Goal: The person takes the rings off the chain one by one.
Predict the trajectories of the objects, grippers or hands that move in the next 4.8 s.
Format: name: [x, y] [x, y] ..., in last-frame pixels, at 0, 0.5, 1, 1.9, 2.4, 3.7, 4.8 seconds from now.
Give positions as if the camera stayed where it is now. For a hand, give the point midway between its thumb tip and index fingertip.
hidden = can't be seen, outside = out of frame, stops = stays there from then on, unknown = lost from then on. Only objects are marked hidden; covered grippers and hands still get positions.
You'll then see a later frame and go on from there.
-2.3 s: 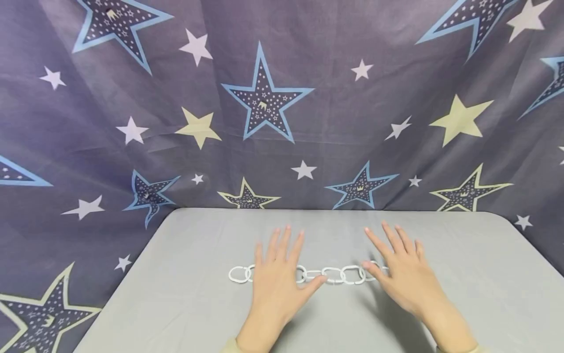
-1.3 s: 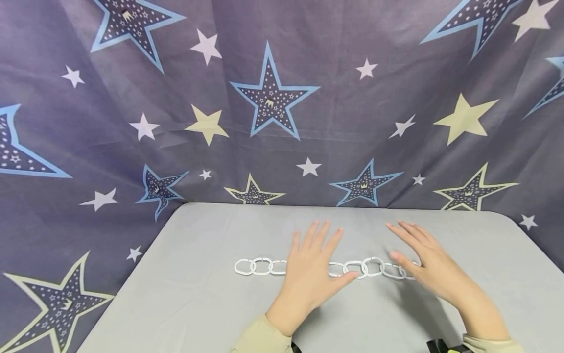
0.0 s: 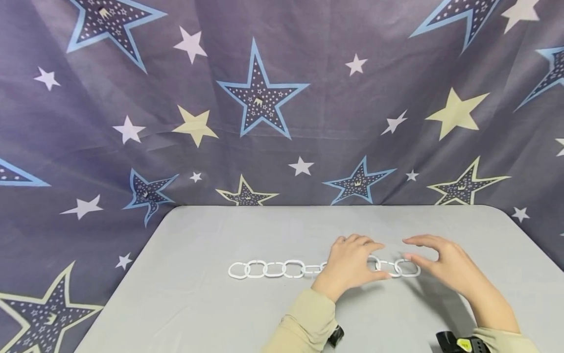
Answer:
white plastic ring: [407, 268] [407, 268] [406, 268] [405, 266] [398, 263] [395, 259] [392, 253]
white plastic ring: [389, 269] [389, 269] [390, 269] [390, 267] [388, 262] [382, 254] [378, 251]
left hand: [381, 259] [384, 271] [384, 275] [384, 269] [381, 258] [371, 251] [368, 248]
right hand: [397, 247] [403, 264] [401, 272] [401, 270] [398, 262] [394, 255] [393, 251]

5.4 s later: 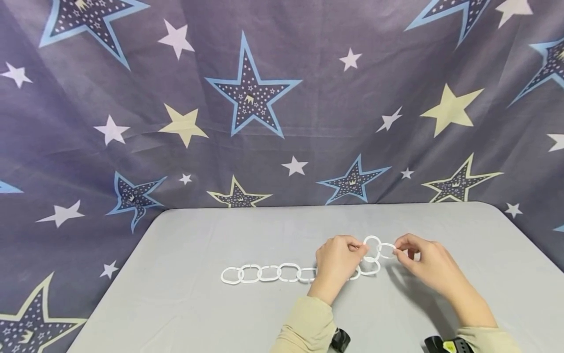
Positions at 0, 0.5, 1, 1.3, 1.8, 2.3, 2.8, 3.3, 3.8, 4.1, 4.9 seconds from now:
white plastic ring: [387, 251] [388, 251] [392, 249] [396, 248] [397, 244] [394, 238] [388, 232] [381, 225] [376, 222] [377, 224] [378, 226]
right hand: [388, 250] [389, 251] [394, 249] [396, 247] [397, 240] [391, 232] [383, 226] [376, 220] [369, 216] stops

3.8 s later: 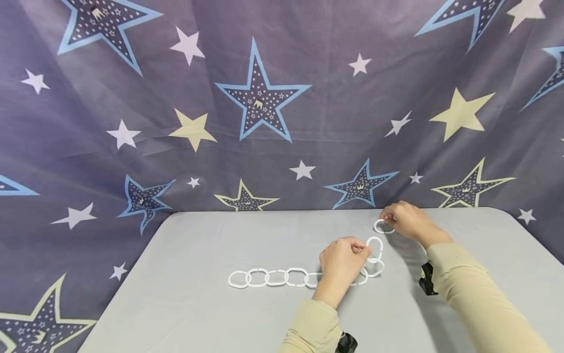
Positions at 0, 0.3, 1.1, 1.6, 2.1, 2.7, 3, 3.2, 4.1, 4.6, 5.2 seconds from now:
white plastic ring: [375, 250] [373, 249] [373, 248] [373, 248] [373, 248] [372, 248] [373, 248] [372, 248] [371, 251] [367, 254] [363, 257]
right hand: [377, 220] [377, 221] [378, 221] [380, 229] [381, 247] [378, 257] [373, 263] [370, 264] stops

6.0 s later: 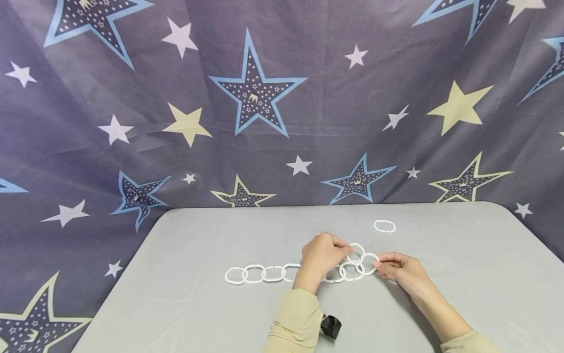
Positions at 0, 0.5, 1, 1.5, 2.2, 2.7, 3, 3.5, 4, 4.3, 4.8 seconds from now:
white plastic ring: [355, 253] [354, 252] [355, 254] [354, 254] [353, 253] [349, 243] [352, 241] [355, 236] [355, 225] stops
left hand: [345, 248] [344, 247] [343, 249] [343, 248] [345, 247] [337, 239] [340, 235] [344, 229] [344, 217] [343, 216] [349, 216]

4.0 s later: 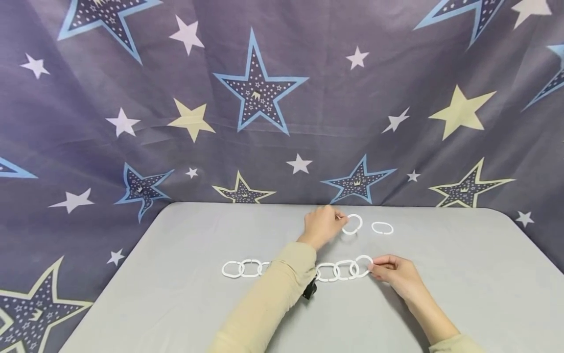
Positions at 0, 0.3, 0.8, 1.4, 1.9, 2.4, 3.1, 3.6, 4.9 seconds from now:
left hand: [342, 217] [342, 216] [347, 216] [348, 219] [344, 214] [346, 221] [344, 245] [343, 258] [337, 251]

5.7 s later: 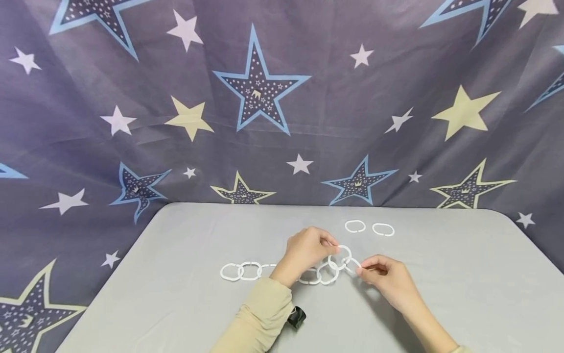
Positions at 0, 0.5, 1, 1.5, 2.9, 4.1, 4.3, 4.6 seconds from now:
white plastic ring: [352, 266] [351, 267] [351, 268] [350, 269] [370, 259] [393, 254] [396, 252] [390, 248]
right hand: [352, 269] [350, 270] [350, 272] [349, 274] [372, 258] [391, 245] [392, 242] [381, 238]

